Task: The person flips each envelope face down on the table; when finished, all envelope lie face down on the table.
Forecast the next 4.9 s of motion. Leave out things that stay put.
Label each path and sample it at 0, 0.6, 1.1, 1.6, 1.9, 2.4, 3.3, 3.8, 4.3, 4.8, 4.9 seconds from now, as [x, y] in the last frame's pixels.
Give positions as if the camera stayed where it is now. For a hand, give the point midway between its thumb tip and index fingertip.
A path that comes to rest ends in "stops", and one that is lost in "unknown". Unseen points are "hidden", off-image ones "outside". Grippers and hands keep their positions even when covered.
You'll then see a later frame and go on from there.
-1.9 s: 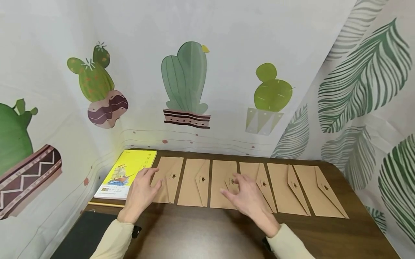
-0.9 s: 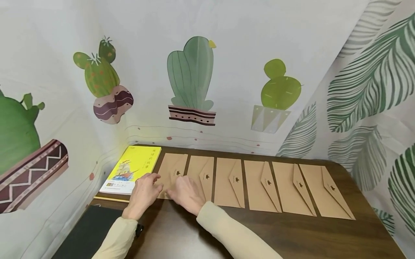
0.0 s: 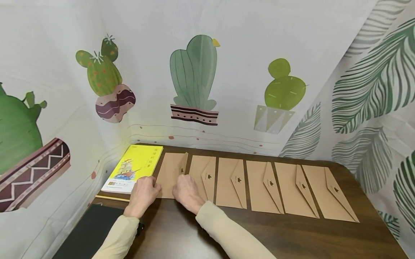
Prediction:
brown paper envelope: [172, 174] [172, 175] [171, 174] [169, 172] [169, 171] [171, 169] [177, 170] [171, 172] [165, 171] stops
left hand: [156, 189] [158, 186] [158, 182] [160, 178] [160, 175] [161, 177] [173, 181] [173, 176] [163, 175] [153, 173] [153, 175]
right hand: [179, 190] [183, 189] [186, 188] [183, 186] [180, 179] [178, 180] [179, 183] [172, 178] [164, 186] [166, 183] [168, 183]

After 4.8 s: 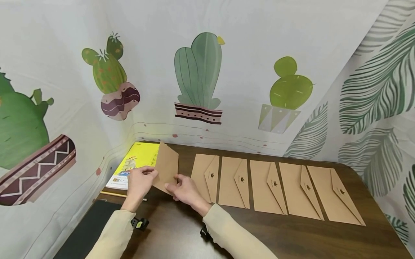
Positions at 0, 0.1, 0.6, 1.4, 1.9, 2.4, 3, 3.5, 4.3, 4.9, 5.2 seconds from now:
brown paper envelope: [165, 168] [167, 169] [173, 174] stops
left hand: [157, 171] [156, 173] [159, 187] [165, 190] [178, 181] [194, 189] [193, 188] [191, 184] [193, 180] [192, 178] [193, 181]
right hand: [170, 181] [171, 181] [177, 185] [176, 191] [193, 185] [207, 188] [209, 188] [213, 187] [219, 185] [212, 179] [213, 181]

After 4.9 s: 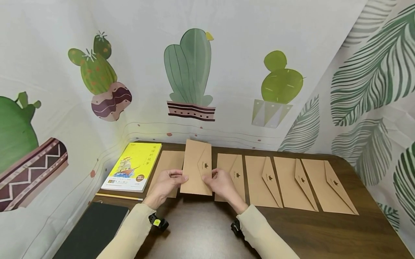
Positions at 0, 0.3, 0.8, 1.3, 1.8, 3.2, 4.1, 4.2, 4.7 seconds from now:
brown paper envelope: [197, 168] [198, 168] [200, 171] [195, 173] [189, 174] [195, 176] stops
left hand: [187, 176] [188, 180] [195, 184] [195, 174] [191, 174] [185, 185] [188, 180] [190, 180] [197, 180]
right hand: [207, 176] [208, 178] [206, 178] [197, 175] [191, 183] [204, 184] [222, 182] [227, 184] [235, 189]

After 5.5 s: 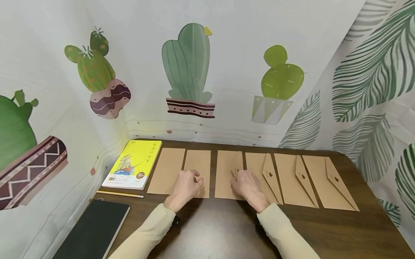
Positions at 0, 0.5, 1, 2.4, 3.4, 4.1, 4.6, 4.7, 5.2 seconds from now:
left hand: [200, 178] [211, 179] [218, 177] [230, 177] [214, 185] [216, 188] [220, 184] [220, 184] [223, 186]
right hand: [239, 183] [246, 182] [245, 182] [225, 183] [233, 178] [237, 182] [266, 183] [267, 182] [271, 179]

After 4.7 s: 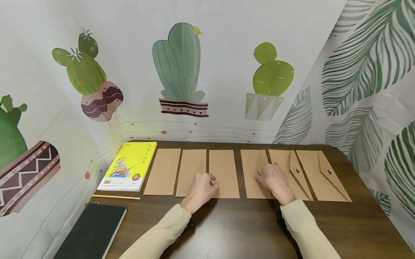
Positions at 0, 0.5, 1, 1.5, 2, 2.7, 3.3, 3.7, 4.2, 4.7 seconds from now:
brown paper envelope: [257, 173] [257, 173] [256, 173] [256, 170] [253, 166] [257, 163] [252, 162] [253, 166] [254, 173] [253, 175]
left hand: [216, 182] [219, 184] [237, 185] [249, 178] [247, 173] [254, 172] [247, 172] [244, 175] [243, 183] [243, 183]
right hand: [262, 179] [266, 175] [274, 172] [277, 171] [265, 168] [263, 161] [250, 167] [262, 164] [264, 175] [265, 177]

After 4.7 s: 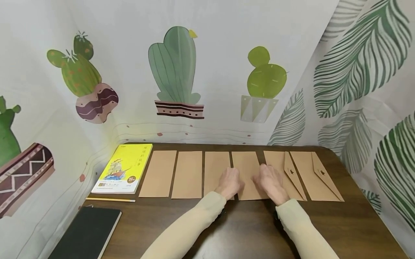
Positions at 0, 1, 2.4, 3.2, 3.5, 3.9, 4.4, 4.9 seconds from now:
brown paper envelope: [285, 175] [283, 174] [280, 168] [284, 167] [281, 171] stops
left hand: [238, 184] [259, 181] [278, 179] [286, 179] [287, 172] [285, 172] [278, 174] [271, 185]
right hand: [259, 177] [300, 180] [294, 171] [295, 177] [284, 176] [283, 178] [286, 180] [292, 179]

